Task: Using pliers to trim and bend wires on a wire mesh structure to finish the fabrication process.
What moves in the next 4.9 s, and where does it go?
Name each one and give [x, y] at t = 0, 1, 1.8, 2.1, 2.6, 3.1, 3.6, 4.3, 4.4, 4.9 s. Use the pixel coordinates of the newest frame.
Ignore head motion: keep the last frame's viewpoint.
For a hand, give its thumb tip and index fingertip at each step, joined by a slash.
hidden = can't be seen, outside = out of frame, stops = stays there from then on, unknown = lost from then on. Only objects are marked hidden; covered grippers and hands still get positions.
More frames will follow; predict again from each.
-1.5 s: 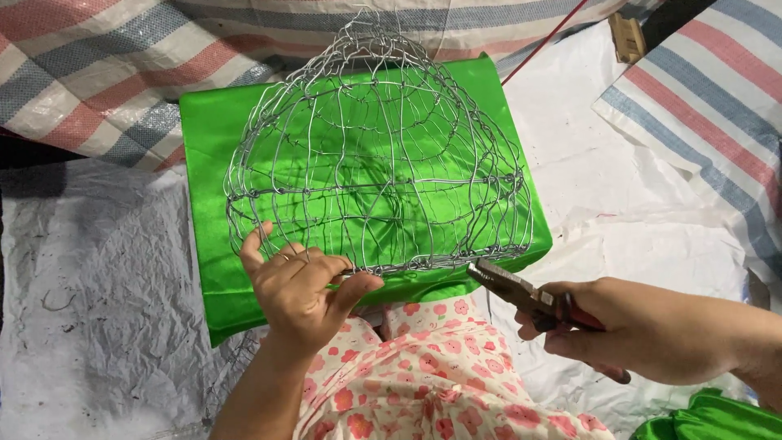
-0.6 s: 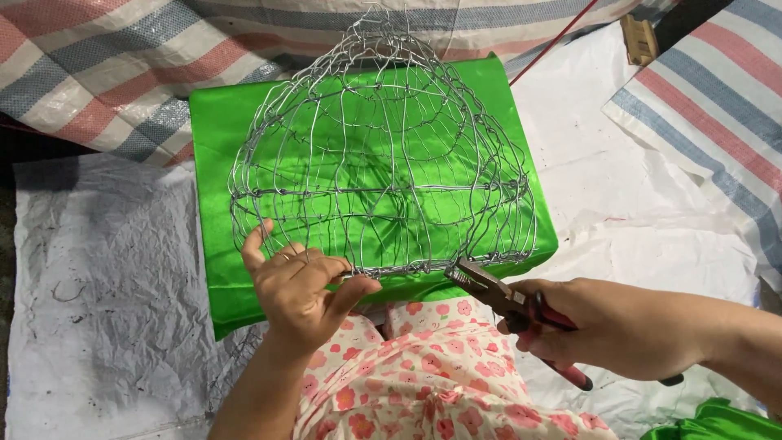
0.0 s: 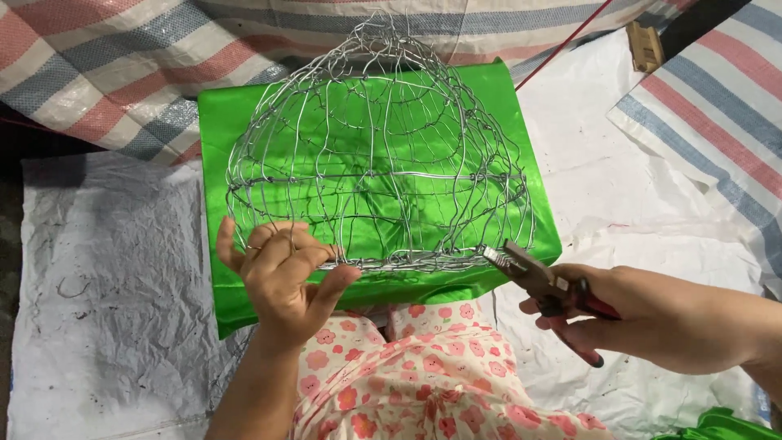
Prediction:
red and black handled pliers: [550, 288] [501, 227] [494, 226] [492, 219] [490, 229] [485, 231] [482, 239] [475, 243] [473, 241] [495, 296]
left hand: [361, 268]/[336, 258] [393, 219]/[384, 201] [385, 203]/[382, 214] [393, 209]/[382, 211] [385, 227]/[379, 223] [394, 225]/[384, 227] [398, 233]/[377, 237] [390, 243]/[382, 234] [391, 242]/[382, 230] [405, 230]/[391, 219]
right hand: [567, 329]/[541, 325] [498, 261]/[483, 216] [492, 257]/[478, 221] [490, 251]/[477, 213] [487, 262]/[473, 234] [481, 262]/[472, 236] [480, 270]/[471, 250] [477, 274]/[460, 247] [475, 273]/[460, 243] [489, 333]/[466, 313]

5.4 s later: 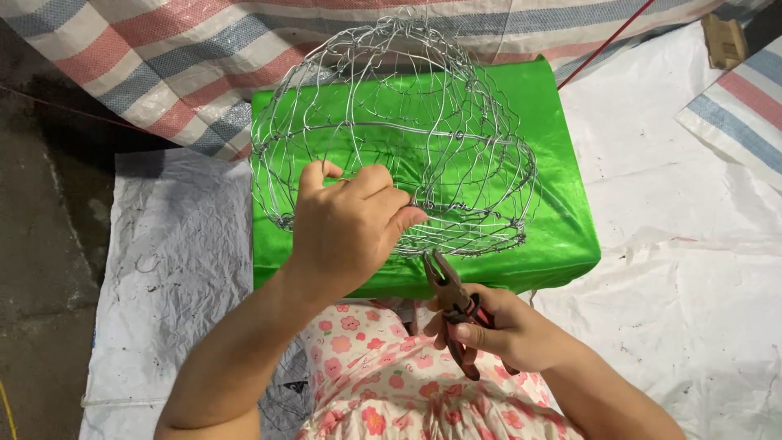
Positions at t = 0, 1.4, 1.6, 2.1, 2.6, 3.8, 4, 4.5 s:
silver wire mesh basket: [393, 139] [412, 129] [409, 129] [400, 128] [406, 128] [402, 150] stops
red and black handled pliers: [457, 306] [465, 298] [466, 298] [463, 296] [465, 292] [501, 264] [503, 262] [498, 268]
left hand: [423, 209]/[404, 208] [404, 184]/[406, 191] [396, 173]/[397, 183] [385, 170]/[386, 173] [398, 185]/[391, 158] [458, 253]/[461, 238] [454, 251]/[457, 242] [460, 256]/[459, 240]
right hand: [458, 333]/[436, 310] [464, 318]/[440, 308] [464, 319]/[441, 309] [463, 317]/[441, 300] [468, 320]/[438, 290] [488, 298]/[484, 258] [489, 295]/[482, 265] [488, 302]/[486, 267]

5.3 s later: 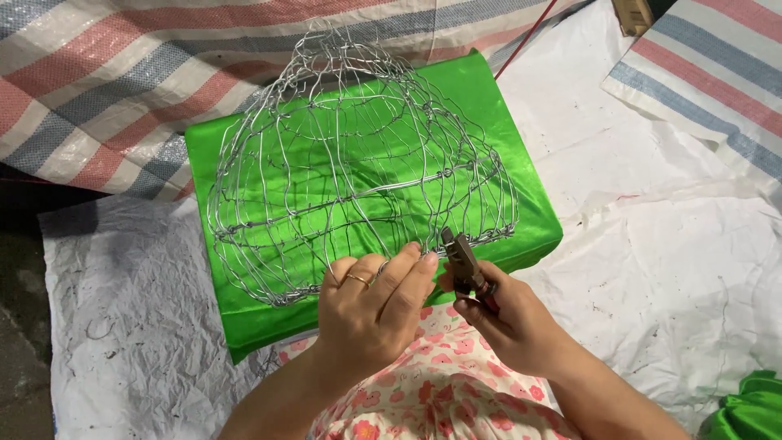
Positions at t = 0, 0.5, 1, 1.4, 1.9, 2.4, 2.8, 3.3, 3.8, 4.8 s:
left hand: [427, 269]/[427, 256] [430, 266]/[430, 255] [433, 267]/[433, 256] [434, 272]/[433, 259] [425, 281]/[445, 261] [439, 266]/[431, 266] stops
right hand: [460, 307]/[446, 282] [475, 305]/[465, 271] [475, 305]/[472, 266] [473, 301]/[471, 268] [474, 316]/[469, 271] [472, 316]/[468, 274] [471, 314]/[469, 269] [468, 312]/[467, 274] [473, 312]/[474, 271] [466, 304]/[470, 272]

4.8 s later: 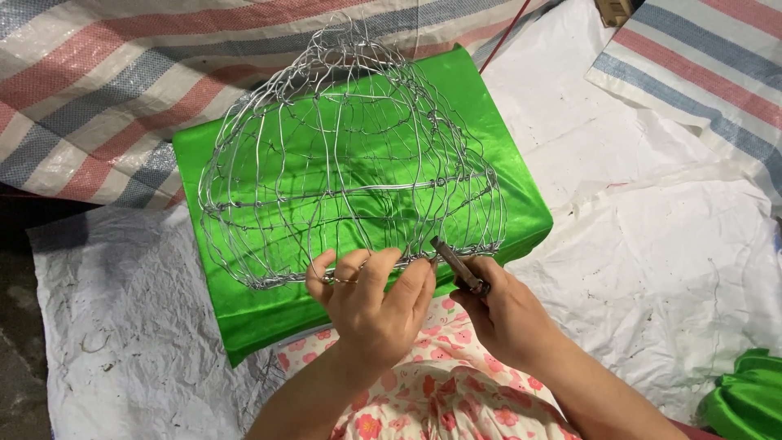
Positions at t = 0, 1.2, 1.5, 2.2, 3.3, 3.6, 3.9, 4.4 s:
silver wire mesh basket: [351, 161] [356, 157] [351, 158] [349, 160] [347, 158] [347, 162] [350, 180] [356, 207]
red and black handled pliers: [464, 271] [478, 291] [478, 276] [481, 269] [484, 238] [506, 298] [570, 270] [534, 253]
left hand: [421, 257]/[419, 262] [406, 265]/[414, 257] [399, 257]/[412, 254] [414, 248]/[417, 247] [409, 244]/[418, 240] [411, 268]/[419, 260] [427, 314]/[428, 309] [435, 369]/[434, 358]
right hand: [459, 297]/[462, 265] [483, 327]/[479, 325] [489, 310]/[484, 295] [486, 301]/[489, 291] [514, 241]/[493, 218] [516, 329]/[500, 332] [576, 299]/[532, 276] [537, 276]/[506, 258]

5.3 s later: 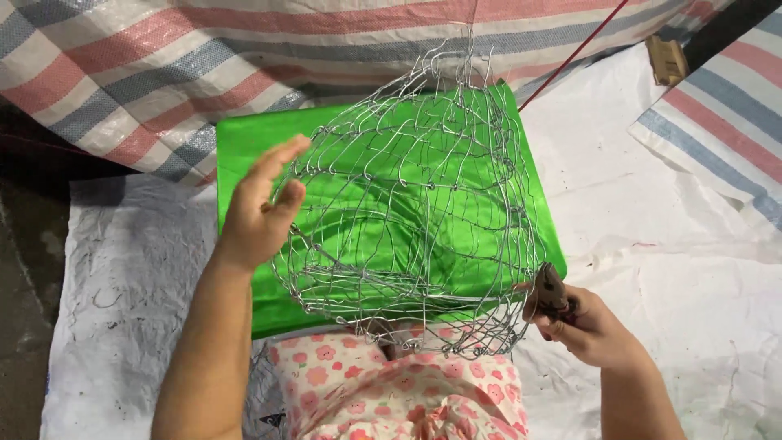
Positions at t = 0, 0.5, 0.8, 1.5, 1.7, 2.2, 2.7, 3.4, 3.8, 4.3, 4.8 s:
silver wire mesh basket: [415, 210] [397, 212] [354, 158] [332, 134] [329, 136] [331, 136] [342, 136] [341, 138] [339, 136] [343, 135] [321, 130]
red and black handled pliers: [553, 299] [565, 307] [592, 256] [444, 303] [433, 297] [429, 269] [427, 263] [424, 261] [422, 262] [429, 263] [450, 259]
left hand: [304, 186]/[305, 145] [279, 274]/[272, 233] [253, 277]/[234, 255] [300, 230]/[283, 226] [302, 229]/[283, 226] [324, 219]/[301, 216] [337, 222]/[316, 218] [328, 220]/[311, 218] [329, 221]/[312, 218] [333, 211]/[319, 208] [292, 203]/[271, 201]
right hand: [538, 325]/[525, 309] [543, 330]/[533, 307] [566, 264]/[575, 224] [438, 325]/[423, 295] [426, 324]/[415, 291] [424, 290]/[429, 248] [417, 280]/[424, 251] [410, 276]/[422, 255] [408, 280]/[423, 254] [426, 286]/[431, 250] [433, 282]/[434, 255]

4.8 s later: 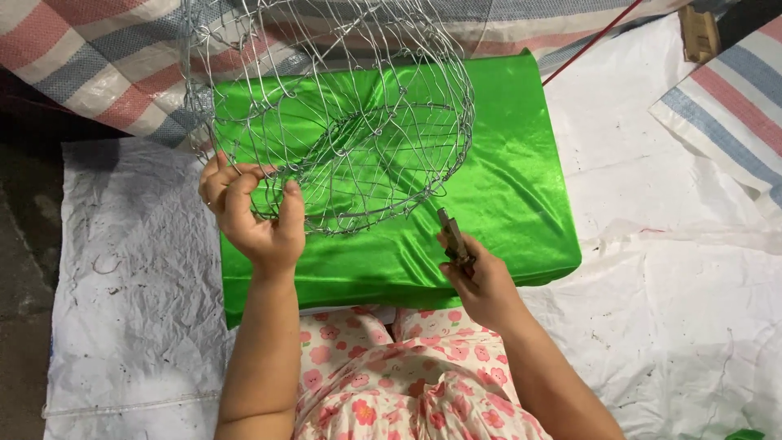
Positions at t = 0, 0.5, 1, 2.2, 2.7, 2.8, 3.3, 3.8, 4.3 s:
red and black handled pliers: [457, 244] [438, 233] [433, 239] [428, 239] [428, 239] [429, 241] [430, 243] [430, 244] [425, 247]
left hand: [295, 179]/[272, 176] [296, 186]/[280, 183] [300, 186]/[282, 184] [296, 190]/[281, 185] [295, 195]/[280, 188] [291, 195]/[279, 188] [292, 196]/[278, 191] [293, 196]/[283, 191] [294, 198]/[284, 194]
right hand: [438, 267]/[441, 239] [415, 252]/[415, 234] [407, 257]/[412, 232] [410, 256]/[404, 234] [410, 253]/[410, 230] [408, 255]/[408, 232] [409, 261]/[410, 234] [416, 254]/[410, 227] [412, 255]/[407, 233]

